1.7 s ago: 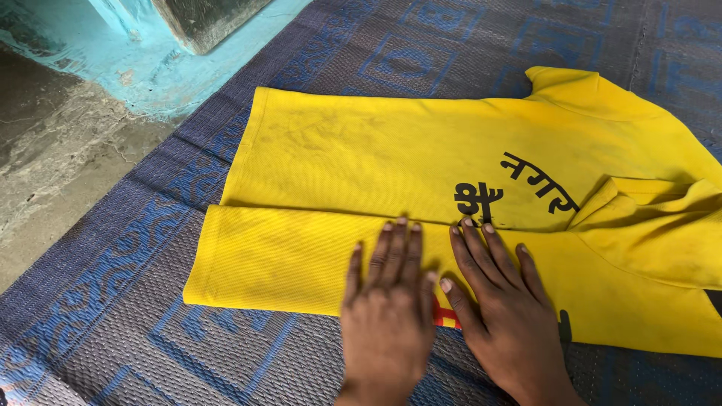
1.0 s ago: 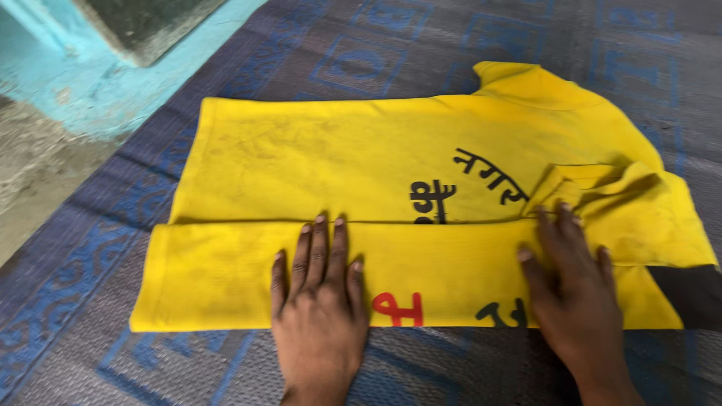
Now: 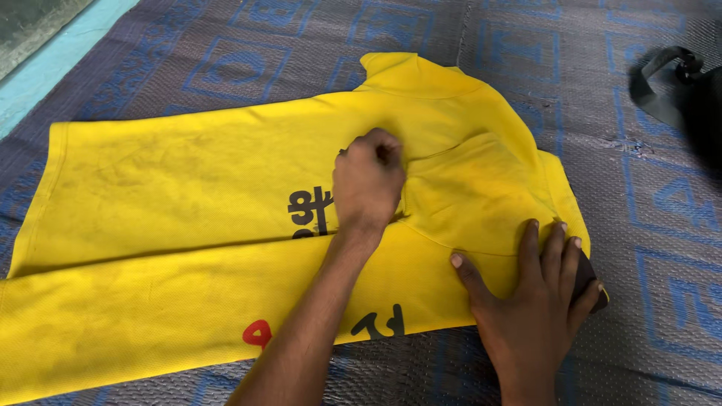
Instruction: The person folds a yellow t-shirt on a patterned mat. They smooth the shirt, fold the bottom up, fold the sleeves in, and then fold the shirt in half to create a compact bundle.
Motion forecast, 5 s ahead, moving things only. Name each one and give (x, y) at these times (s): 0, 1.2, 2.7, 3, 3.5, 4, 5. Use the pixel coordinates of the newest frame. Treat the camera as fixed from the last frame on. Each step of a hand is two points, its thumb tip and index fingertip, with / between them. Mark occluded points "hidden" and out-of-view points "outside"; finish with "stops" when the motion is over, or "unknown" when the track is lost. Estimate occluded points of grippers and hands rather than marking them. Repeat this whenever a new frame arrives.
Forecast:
left hand: (403, 154)/(407, 145) (463, 225)/(459, 185) (477, 234)/(477, 188) (473, 221)/(458, 172) (463, 212)/(440, 173) (410, 186)/(400, 160) (391, 165)/(374, 139)
right hand: (454, 261)/(536, 229) (505, 259)/(543, 237) (520, 159)/(533, 130) (457, 80)/(490, 74) (436, 83)/(445, 72) (506, 118)/(504, 112) (441, 170)/(439, 151)

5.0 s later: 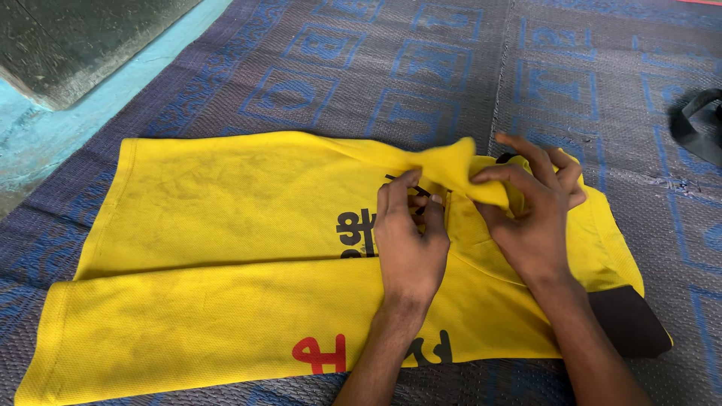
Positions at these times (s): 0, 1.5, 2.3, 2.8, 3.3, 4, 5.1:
yellow t-shirt: (359, 250) (359, 263) (360, 269) (362, 271) (359, 269) (365, 266) (361, 272)
left hand: (436, 195)/(419, 170) (479, 276)/(478, 257) (478, 297)/(480, 282) (482, 295)/(482, 275) (454, 243)/(460, 242) (191, 174)/(155, 181) (90, 272)/(32, 248)
right hand: (481, 201)/(481, 184) (597, 295)/(597, 274) (571, 190)/(580, 147) (565, 193)/(573, 158) (488, 189)/(485, 171) (451, 215)/(453, 178) (456, 218)/(456, 176)

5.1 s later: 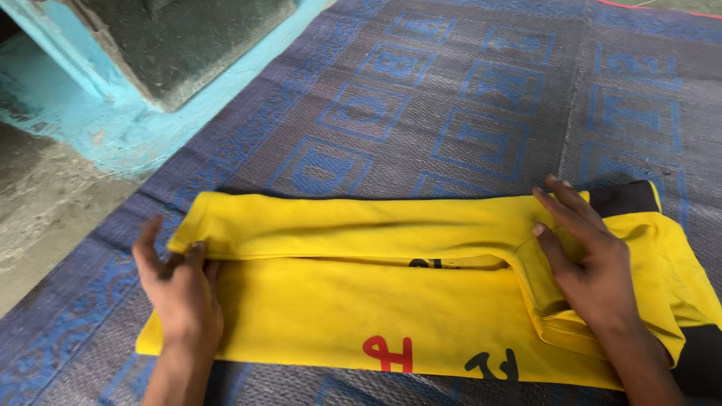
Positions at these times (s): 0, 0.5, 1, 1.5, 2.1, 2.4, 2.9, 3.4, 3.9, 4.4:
left hand: (199, 245)/(158, 220) (215, 244)/(203, 213) (235, 233)/(211, 199) (312, 244)/(291, 204) (263, 231)/(257, 201) (312, 241)/(301, 199) (266, 239)/(248, 202) (342, 257)/(330, 222) (341, 251)/(326, 213) (327, 247)/(311, 210)
right hand: (530, 234)/(533, 194) (503, 266)/(500, 242) (517, 251)/(514, 234) (493, 276)/(503, 213) (445, 278)/(456, 221) (458, 265)/(463, 223) (454, 267)/(461, 225) (455, 267)/(466, 225) (487, 252)/(491, 219) (425, 284)/(438, 234)

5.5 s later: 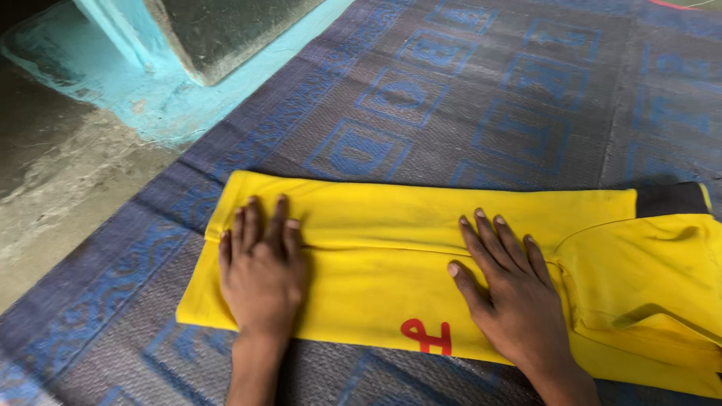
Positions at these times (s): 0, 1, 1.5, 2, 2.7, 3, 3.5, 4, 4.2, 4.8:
left hand: (293, 224)/(280, 199) (367, 237)/(357, 205) (364, 239)/(356, 205) (396, 252)/(407, 226) (401, 245)/(401, 231) (399, 245)/(399, 232) (398, 244)/(398, 228) (408, 233)/(414, 199) (367, 220)/(364, 190) (299, 211)/(290, 184)
right hand: (453, 271)/(467, 225) (450, 276)/(455, 222) (462, 275)/(465, 247) (458, 272)/(465, 240) (460, 270)/(460, 242) (465, 260)/(459, 234) (412, 240)/(418, 202) (416, 247)/(423, 201) stops

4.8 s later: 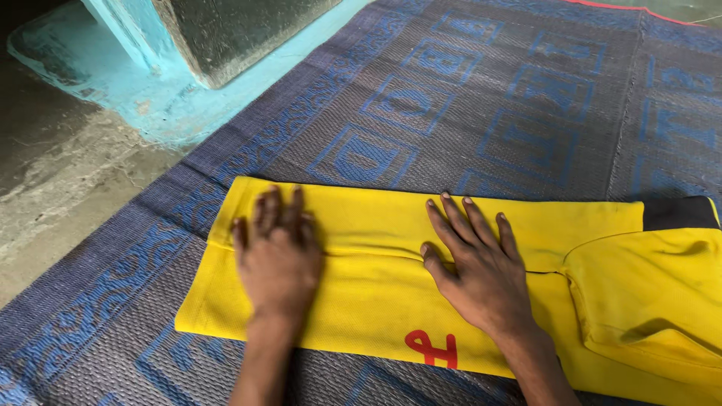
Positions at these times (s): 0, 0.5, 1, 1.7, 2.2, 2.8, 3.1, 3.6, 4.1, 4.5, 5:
left hand: (306, 219)/(296, 190) (405, 240)/(397, 204) (403, 243)/(398, 209) (401, 246)/(397, 209) (398, 246)/(395, 209) (399, 240)/(393, 204) (398, 240)/(393, 204) (398, 239)/(392, 202) (398, 239)/(394, 204) (357, 228)/(355, 198) (367, 227)/(360, 196)
right hand: (424, 254)/(434, 209) (426, 253)/(438, 207) (484, 234)/(510, 191) (462, 243)/(470, 208) (456, 243)/(467, 206) (457, 231)/(474, 195) (421, 253)/(429, 212) (434, 240)/(448, 199) (456, 232)/(473, 199) (421, 249)/(430, 212) (421, 251)/(428, 213)

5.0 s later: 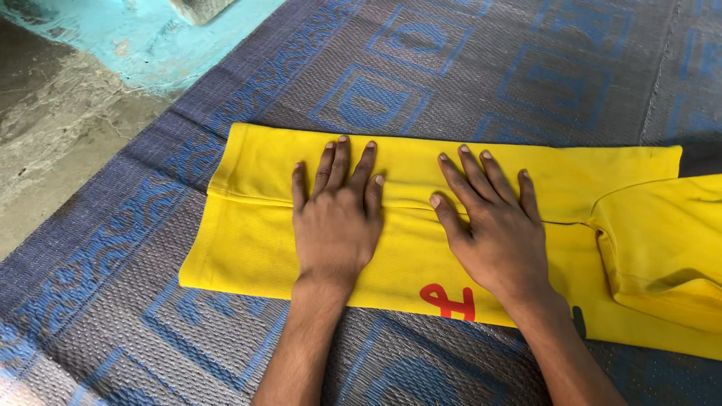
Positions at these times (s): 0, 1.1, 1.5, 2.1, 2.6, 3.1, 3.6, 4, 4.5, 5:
yellow t-shirt: (490, 223) (490, 223) (484, 221) (477, 220) (467, 222) (498, 223) (501, 228) (511, 229) (508, 224) (508, 224)
left hand: (378, 177)/(370, 143) (252, 200)/(205, 186) (253, 200)/(226, 184) (258, 209)/(254, 165) (262, 193)/(245, 136) (431, 245)/(430, 157) (368, 198)/(355, 153) (395, 219)/(381, 175) (404, 228)/(388, 179) (404, 232)/(386, 177)
right hand: (437, 203)/(445, 161) (389, 170)/(383, 137) (405, 172)/(386, 140) (411, 171)/(380, 140) (416, 170)/(380, 139) (440, 176)/(385, 157) (487, 180)/(428, 156) (495, 174)/(438, 151) (566, 156)/(524, 117) (413, 195)/(423, 154)

